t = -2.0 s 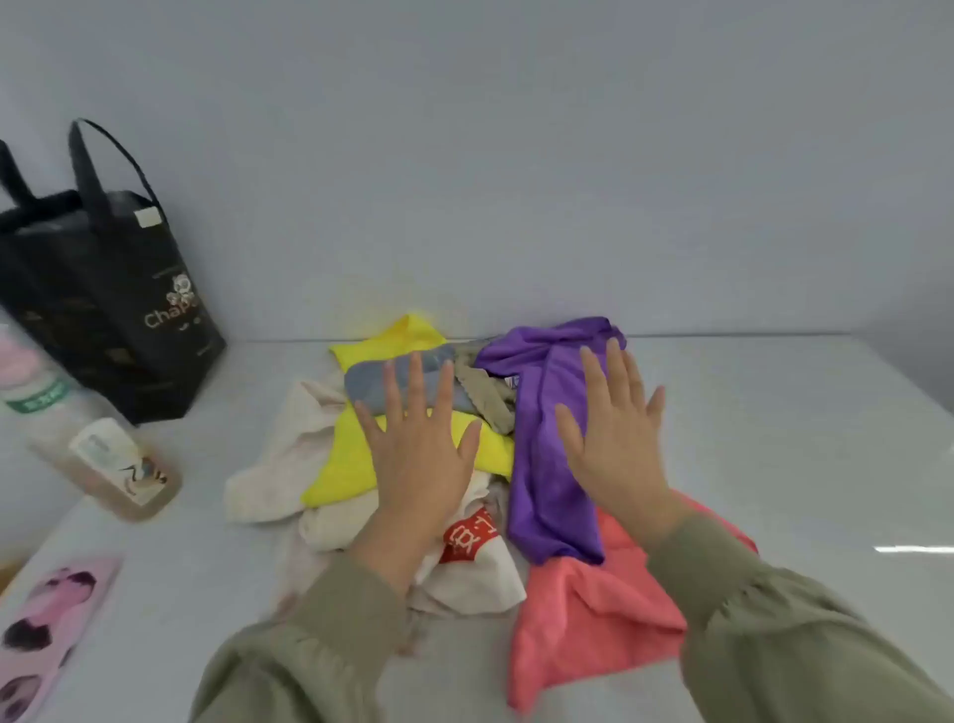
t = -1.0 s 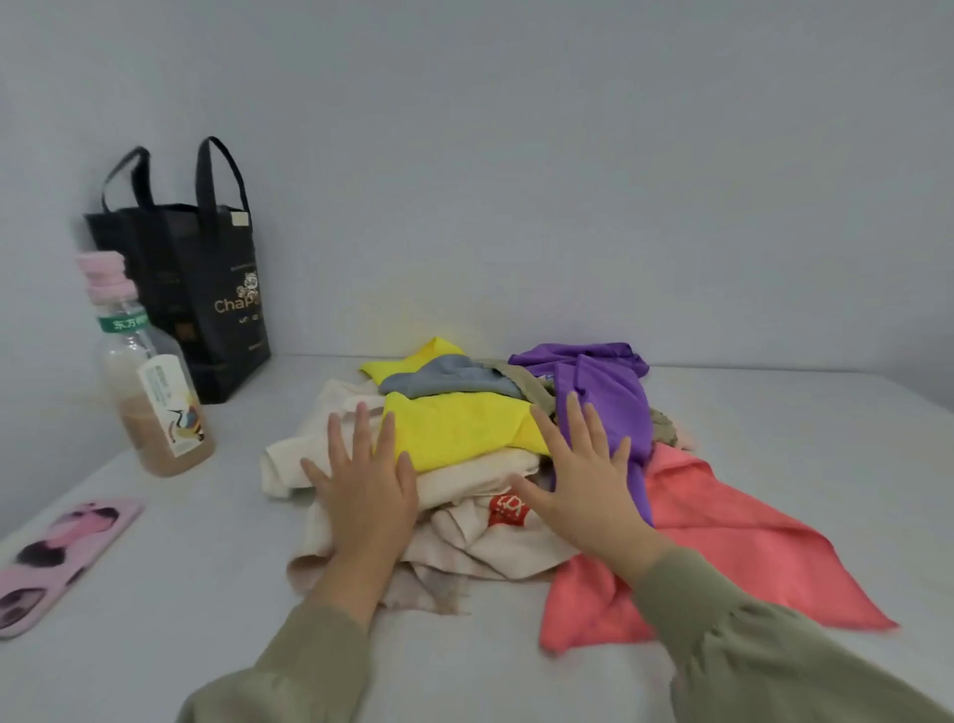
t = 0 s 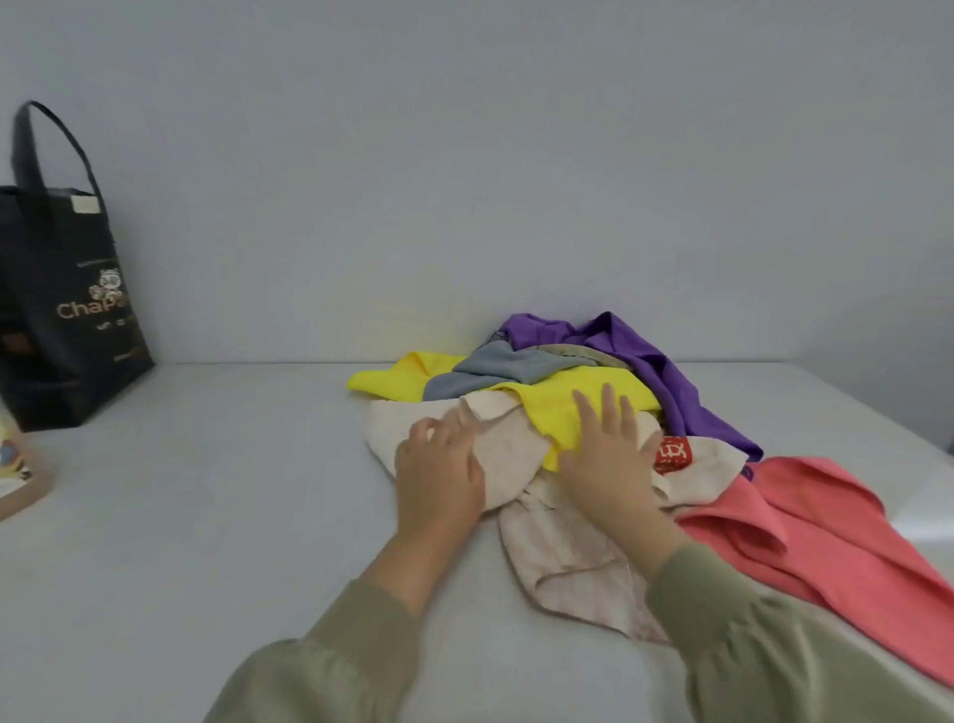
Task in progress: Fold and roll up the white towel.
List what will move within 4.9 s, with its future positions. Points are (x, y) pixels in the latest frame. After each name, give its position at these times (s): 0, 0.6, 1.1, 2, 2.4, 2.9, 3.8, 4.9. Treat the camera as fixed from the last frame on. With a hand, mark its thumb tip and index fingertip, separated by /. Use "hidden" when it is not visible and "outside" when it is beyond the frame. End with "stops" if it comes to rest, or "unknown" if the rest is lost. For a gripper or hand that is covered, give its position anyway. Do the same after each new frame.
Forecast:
white towel with red print: (470, 444) (518, 445) (542, 397) (412, 481) (295, 573) (333, 537) (379, 564) outside
pile of colorful cloths: (611, 440) (647, 405) (696, 476) (696, 476) (645, 424) (615, 411) (697, 439) (697, 439)
left hand: (469, 448)/(471, 414) (530, 492)/(505, 468) (499, 390)/(496, 407) (294, 193)/(301, 193) (419, 503)/(400, 456) (444, 478)/(427, 439) (495, 526)/(494, 492) (333, 535)/(342, 552)
right hand: (563, 447)/(576, 384) (643, 455)/(630, 408) (607, 381)/(584, 369) (509, 234)/(493, 198) (531, 431)/(537, 388) (511, 429)/(518, 400) (560, 482)/(565, 455) (519, 576)/(569, 598)

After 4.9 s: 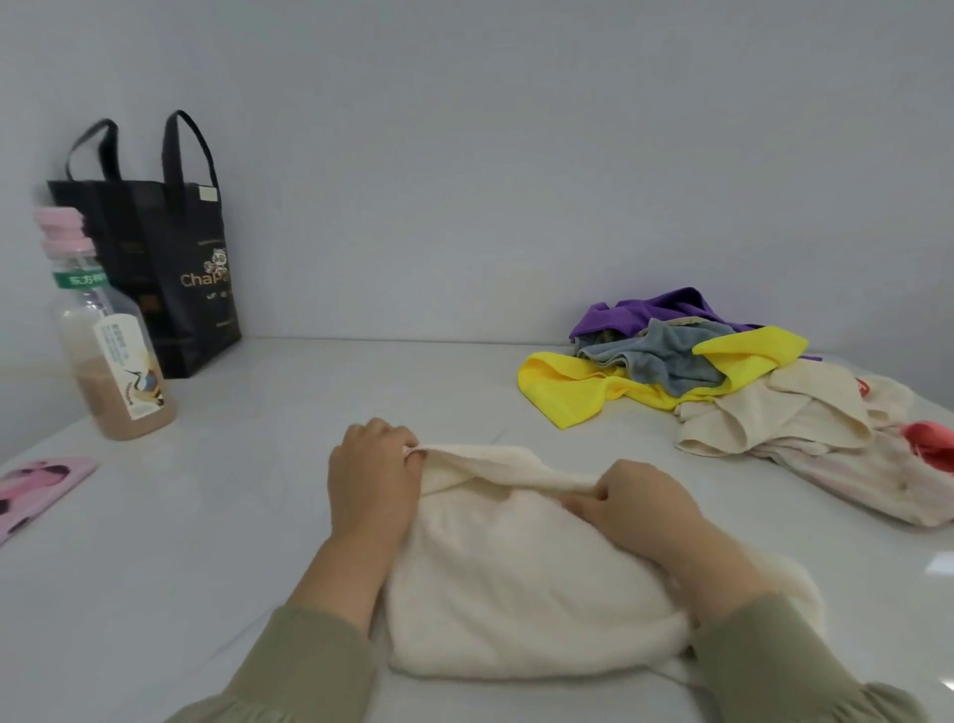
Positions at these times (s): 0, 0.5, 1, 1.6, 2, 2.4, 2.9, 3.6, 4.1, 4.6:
white towel with red print: (529, 574) (532, 574) (561, 533) (524, 592) (526, 567) (553, 543) (577, 406) (587, 316) (610, 319) outside
left hand: (414, 444)/(420, 460) (407, 460)/(417, 462) (473, 485)/(447, 423) (461, 481)/(436, 433) (394, 419)/(401, 445) (460, 327)/(446, 356) (584, 70)/(537, 91) (445, 176)/(425, 160) outside unknown
right hand: (568, 492)/(613, 507) (589, 446)/(586, 453) (594, 434)/(635, 382) (532, 503)/(560, 470) (614, 452)/(608, 448) (581, 372)/(571, 348) (621, 76)/(618, 100) outside outside unknown

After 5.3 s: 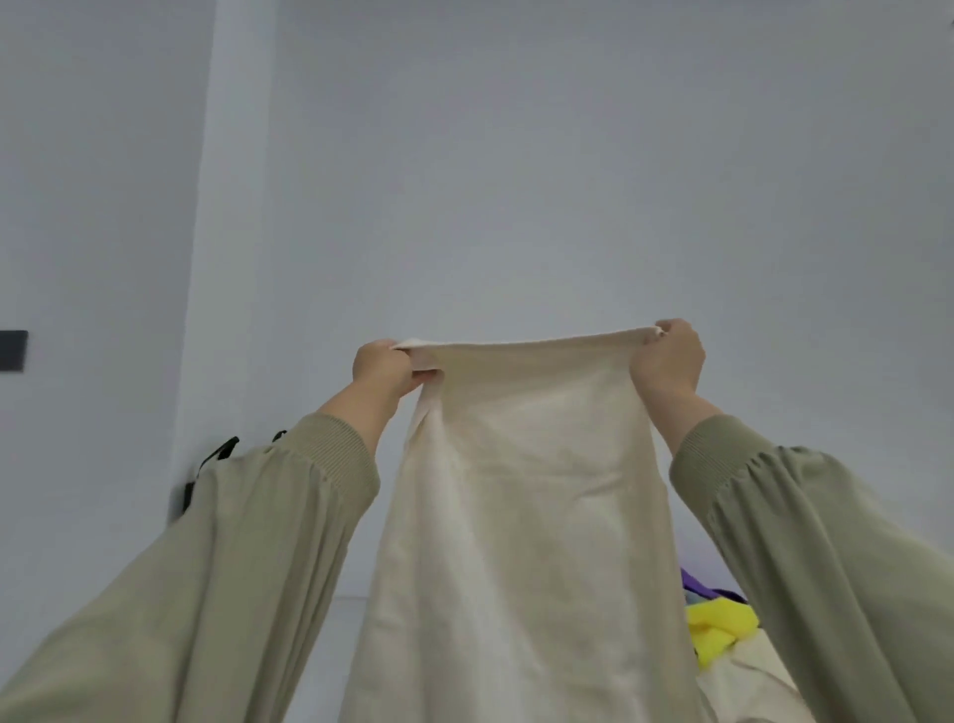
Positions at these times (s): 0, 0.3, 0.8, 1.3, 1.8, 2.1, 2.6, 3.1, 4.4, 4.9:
white towel with red print: (529, 544) (522, 664) outside (519, 617) outside outside outside outside outside outside
left hand: (407, 365)/(416, 352) (385, 462)/(392, 473) (419, 573)/(426, 568) (453, 471)/(440, 462) (424, 612)/(431, 606) outside outside/(405, 718) outside outside outside
right hand: (659, 341)/(643, 340) (633, 465)/(631, 471) (603, 595)/(594, 600) (559, 465)/(557, 464) (607, 593)/(604, 591) outside outside outside outside outside

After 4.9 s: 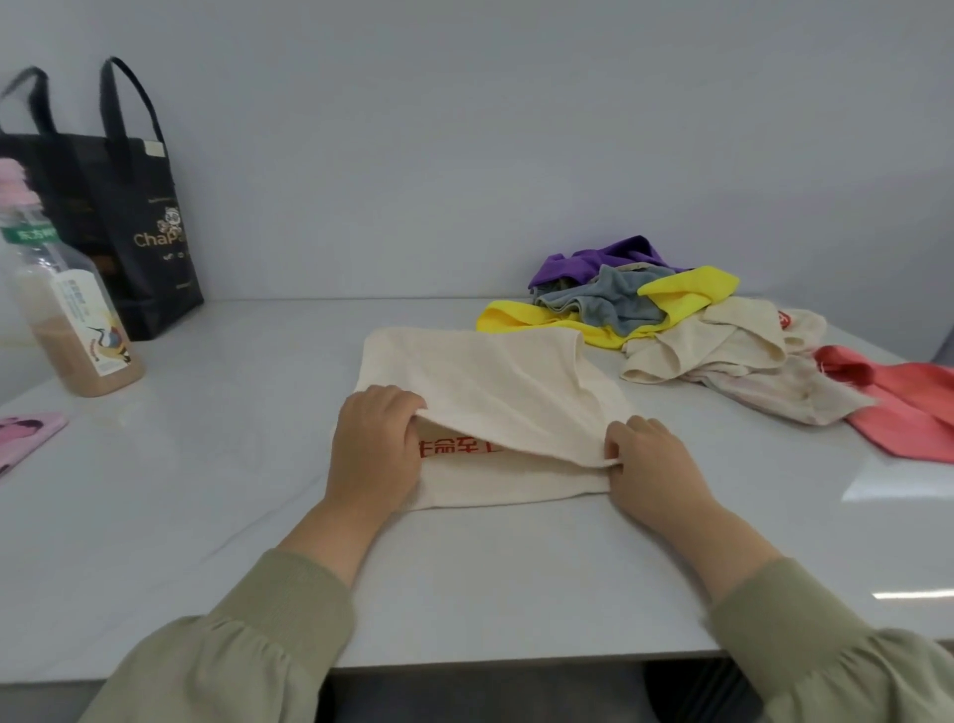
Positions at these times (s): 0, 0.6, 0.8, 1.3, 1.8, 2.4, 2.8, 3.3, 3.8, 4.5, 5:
white towel with red print: (492, 410) (490, 418) (482, 428) (455, 450) (456, 457) (456, 451) (464, 447) (490, 453) (510, 519) (479, 493) (498, 466)
left hand: (398, 418)/(418, 418) (452, 490)/(458, 472) (414, 424)/(384, 479) (538, 455)/(519, 412) (539, 467)/(527, 421) (618, 567)/(589, 535) (607, 470)/(610, 476) (498, 451)/(488, 434) (467, 415)/(470, 389) (401, 431)/(369, 415) (455, 537)/(472, 493)
right hand: (626, 457)/(614, 454) (673, 454)/(655, 456) (622, 477)/(624, 498) (557, 380)/(583, 419) (606, 364)/(604, 382) (593, 399)/(621, 413) (611, 389)/(627, 402) (588, 401)/(589, 392) (568, 422)/(559, 387) (505, 462)/(531, 444) (479, 537)/(512, 534)

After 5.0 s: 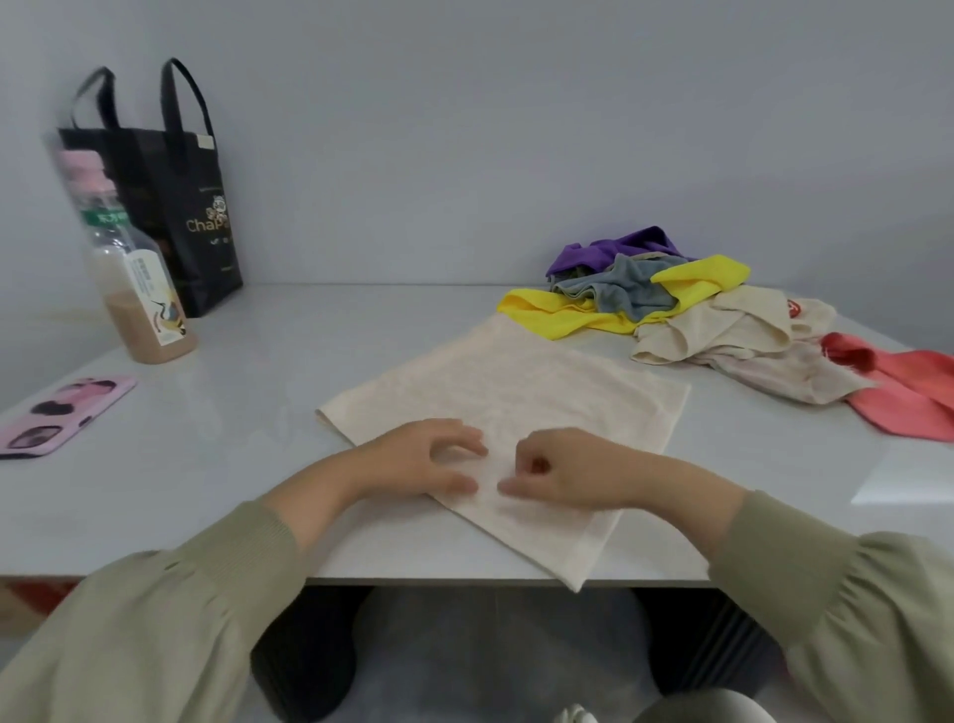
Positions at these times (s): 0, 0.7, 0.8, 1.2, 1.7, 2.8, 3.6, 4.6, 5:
white towel with red print: (514, 425) (506, 411) (510, 409) (528, 416) (532, 417) (530, 444) (542, 483) (508, 452) (504, 464)
left hand: (475, 486)/(490, 450) (498, 486)/(535, 458) (507, 472)/(537, 456) (496, 450)/(501, 458) (433, 468)/(429, 473) (462, 402)/(461, 412) (481, 402)/(471, 372) (401, 345)/(395, 359) (397, 357)/(379, 352)
right hand: (496, 482)/(525, 483) (606, 469)/(586, 443) (590, 476)/(578, 455) (644, 460)/(624, 473) (648, 470)/(639, 481) (606, 401)/(593, 402) (615, 373)/(630, 374) (598, 349)/(610, 358) (587, 360)/(589, 338)

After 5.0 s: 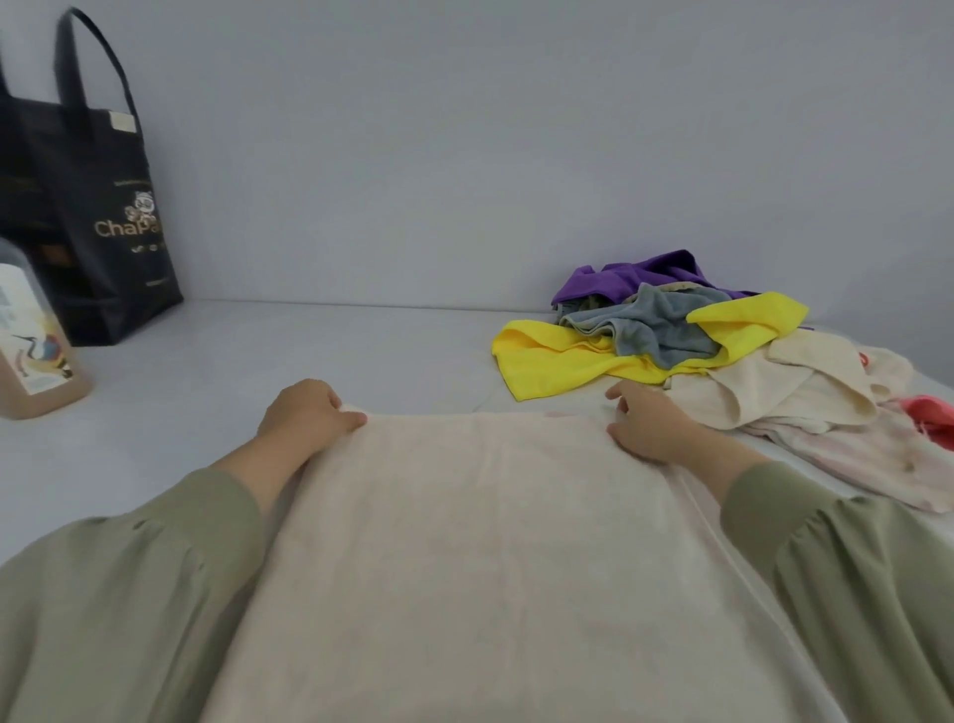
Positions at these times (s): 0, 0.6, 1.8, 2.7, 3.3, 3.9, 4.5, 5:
white towel with red print: (499, 566) (498, 525) (523, 521) (503, 490) (501, 492) (516, 498) (512, 501) (526, 544)
left hand: (360, 414)/(337, 406) (344, 351)/(363, 360) (348, 523)/(382, 506) (309, 511)/(355, 451) (463, 550)/(466, 484) (445, 549)/(458, 545) (439, 521)/(420, 500) (468, 529)/(454, 469)
right hand: (610, 423)/(610, 392) (634, 359)/(620, 368) (706, 500)/(713, 505) (691, 508)/(676, 519) (698, 486)/(666, 483) (617, 516)/(608, 510) (592, 527)/(604, 532) (505, 506)/(507, 463)

